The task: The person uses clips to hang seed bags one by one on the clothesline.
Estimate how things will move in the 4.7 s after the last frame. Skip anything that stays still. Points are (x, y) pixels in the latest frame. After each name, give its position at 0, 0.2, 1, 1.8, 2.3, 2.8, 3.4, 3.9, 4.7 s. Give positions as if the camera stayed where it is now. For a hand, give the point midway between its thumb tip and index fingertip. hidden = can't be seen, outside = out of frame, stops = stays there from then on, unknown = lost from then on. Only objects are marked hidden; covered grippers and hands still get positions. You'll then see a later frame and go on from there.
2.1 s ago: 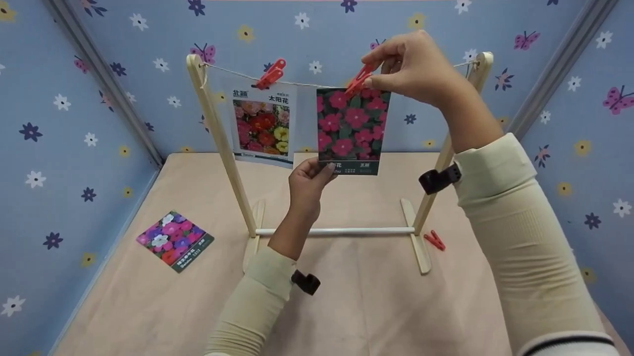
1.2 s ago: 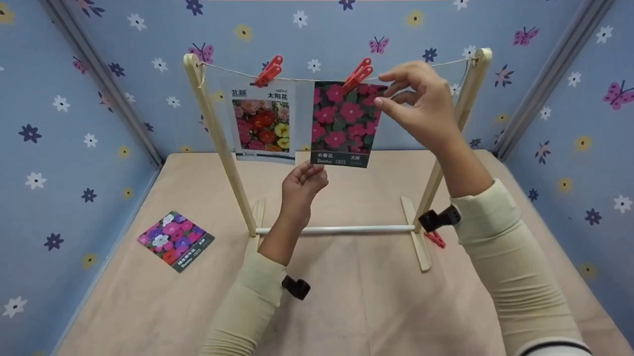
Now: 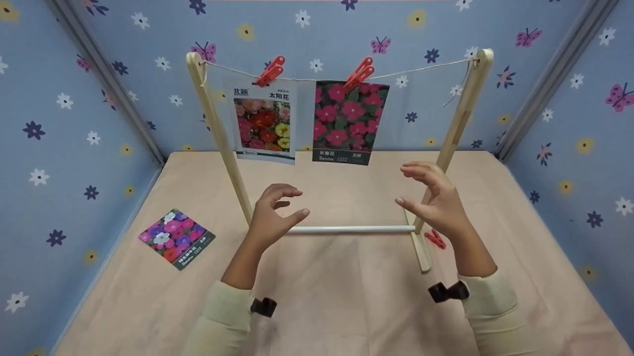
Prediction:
left hand: (298, 197) (291, 203) (257, 218) (211, 227) (187, 234) (168, 240) (164, 244) (163, 246) (163, 250)
right hand: (392, 181) (399, 188) (436, 200) (455, 216) (451, 226) (442, 230) (435, 238) (439, 232) (440, 241)

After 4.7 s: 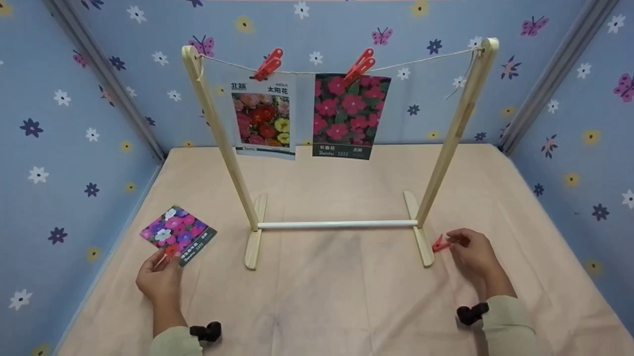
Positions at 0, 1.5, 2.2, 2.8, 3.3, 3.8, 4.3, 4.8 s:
seed bag with multicolored petunias: (179, 234) (194, 233) (195, 231) (190, 227) (185, 227) (183, 229) (191, 227) (217, 227)
red plastic clip: (441, 243) (446, 251) (447, 246) (457, 244) (461, 242) (462, 239) stops
left hand: (164, 246) (169, 249) (176, 246) (171, 243) (161, 246) (162, 247) (175, 243) (202, 241)
right hand: (443, 236) (444, 246) (446, 244) (455, 244) (458, 242) (460, 235) stops

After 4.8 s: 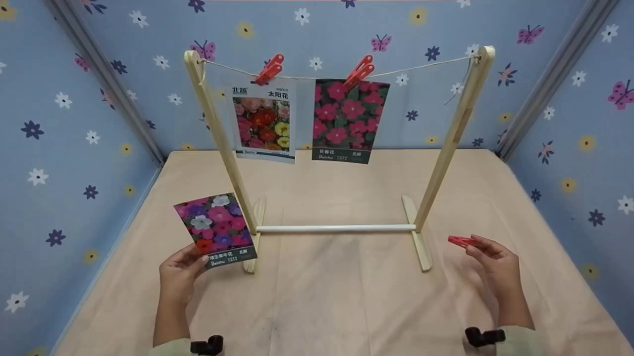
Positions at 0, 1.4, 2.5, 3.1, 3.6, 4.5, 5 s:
seed bag with multicolored petunias: (216, 230) (290, 225) (335, 227) (355, 212) (379, 197) (397, 158) (407, 142)
red plastic clip: (462, 241) (452, 236) (447, 209) (448, 197) (460, 174) (473, 103) (474, 60)
left hand: (201, 244) (261, 236) (302, 236) (320, 222) (341, 205) (359, 171) (368, 158)
right hand: (462, 237) (451, 231) (450, 204) (451, 191) (464, 168) (483, 98) (484, 50)

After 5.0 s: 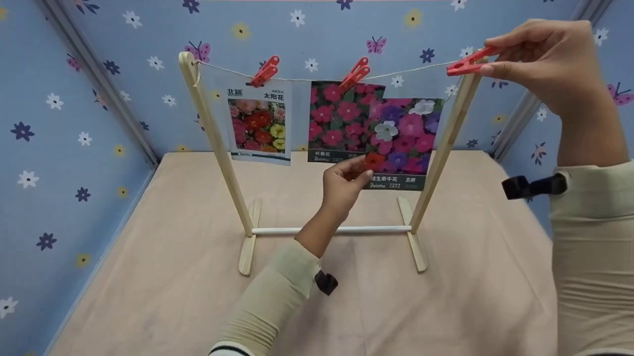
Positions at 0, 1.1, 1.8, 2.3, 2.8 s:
seed bag with multicolored petunias: (402, 143) (413, 127) (416, 125) stops
red plastic clip: (469, 63) (444, 63) (434, 76) (436, 71) (434, 64)
left hand: (363, 160) (373, 146) stops
right hand: (478, 53) (451, 45) (439, 59) (437, 57) (437, 50)

